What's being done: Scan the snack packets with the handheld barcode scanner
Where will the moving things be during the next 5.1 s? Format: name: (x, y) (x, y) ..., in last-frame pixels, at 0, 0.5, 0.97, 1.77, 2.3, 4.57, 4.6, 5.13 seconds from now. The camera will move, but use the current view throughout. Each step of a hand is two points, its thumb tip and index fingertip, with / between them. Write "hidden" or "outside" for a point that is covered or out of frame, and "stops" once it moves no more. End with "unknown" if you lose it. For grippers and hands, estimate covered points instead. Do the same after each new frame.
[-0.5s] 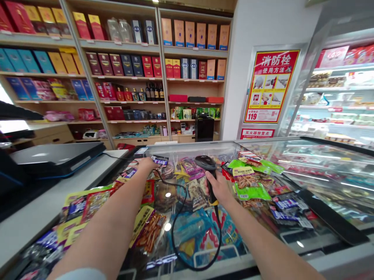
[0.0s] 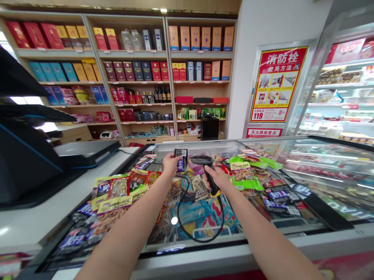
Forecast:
black and yellow handheld barcode scanner: (206, 169) (216, 176) (214, 178) (256, 169) (264, 173) (200, 176) (202, 175) (241, 169)
black and purple snack packet: (181, 159) (192, 169) (190, 169) (243, 169) hidden (269, 192) stops
bright green snack packet: hidden hidden hidden hidden (244, 165) (147, 186) stops
small red snack packet: (152, 179) (152, 179) (152, 179) (152, 179) (152, 179) (176, 163) (179, 164) (201, 166)
left hand: (182, 154)/(179, 155) (188, 164)/(189, 163) (187, 163)/(188, 163) (240, 157)/(237, 157) (235, 167)/(233, 165) (179, 165)/(176, 167) (179, 165)/(176, 167) unknown
right hand: (202, 165)/(205, 170) (211, 178)/(216, 182) (209, 177)/(215, 182) (255, 165)/(252, 172) (262, 169)/(260, 178) (196, 172)/(199, 180) (197, 172)/(200, 179) (238, 165)/(238, 173)

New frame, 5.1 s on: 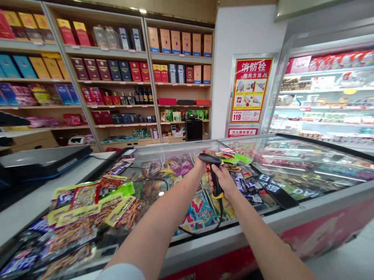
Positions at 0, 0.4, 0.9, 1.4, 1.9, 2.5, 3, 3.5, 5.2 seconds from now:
black and yellow handheld barcode scanner: (213, 167) (219, 167) (184, 171) (177, 177) (174, 182) (174, 182) (197, 174) (234, 170) (173, 171)
small red snack packet: (178, 168) (197, 168) (218, 168) (218, 168) (218, 168) (218, 168) (218, 168) hidden hidden
yellow-topped snack packet: (124, 212) (124, 212) (124, 215) (140, 179) (145, 174) (148, 174) (173, 168) (219, 156) (221, 163)
right hand: (210, 164)/(211, 171) (216, 163)/(217, 171) (179, 169)/(183, 176) (173, 176)/(177, 183) (169, 183)/(175, 188) (170, 183)/(175, 187) (193, 173)/(198, 179) (229, 167)/(231, 174) (169, 172)/(172, 175)

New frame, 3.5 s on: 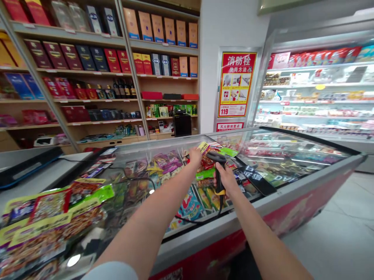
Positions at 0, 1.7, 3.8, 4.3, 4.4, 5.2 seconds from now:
black and yellow handheld barcode scanner: (219, 165) (156, 170) (170, 166) (164, 176) (164, 176) (197, 168)
black and purple snack packet: hidden (103, 168) hidden (135, 170) (134, 170) (183, 167)
left hand: (201, 148)/(204, 149) (104, 169)/(102, 166) unknown
right hand: (214, 162)/(217, 168) (152, 171)/(157, 174) (164, 167)/(170, 172) (156, 176)/(163, 182) (157, 176)/(163, 183) (193, 166)/(195, 172)

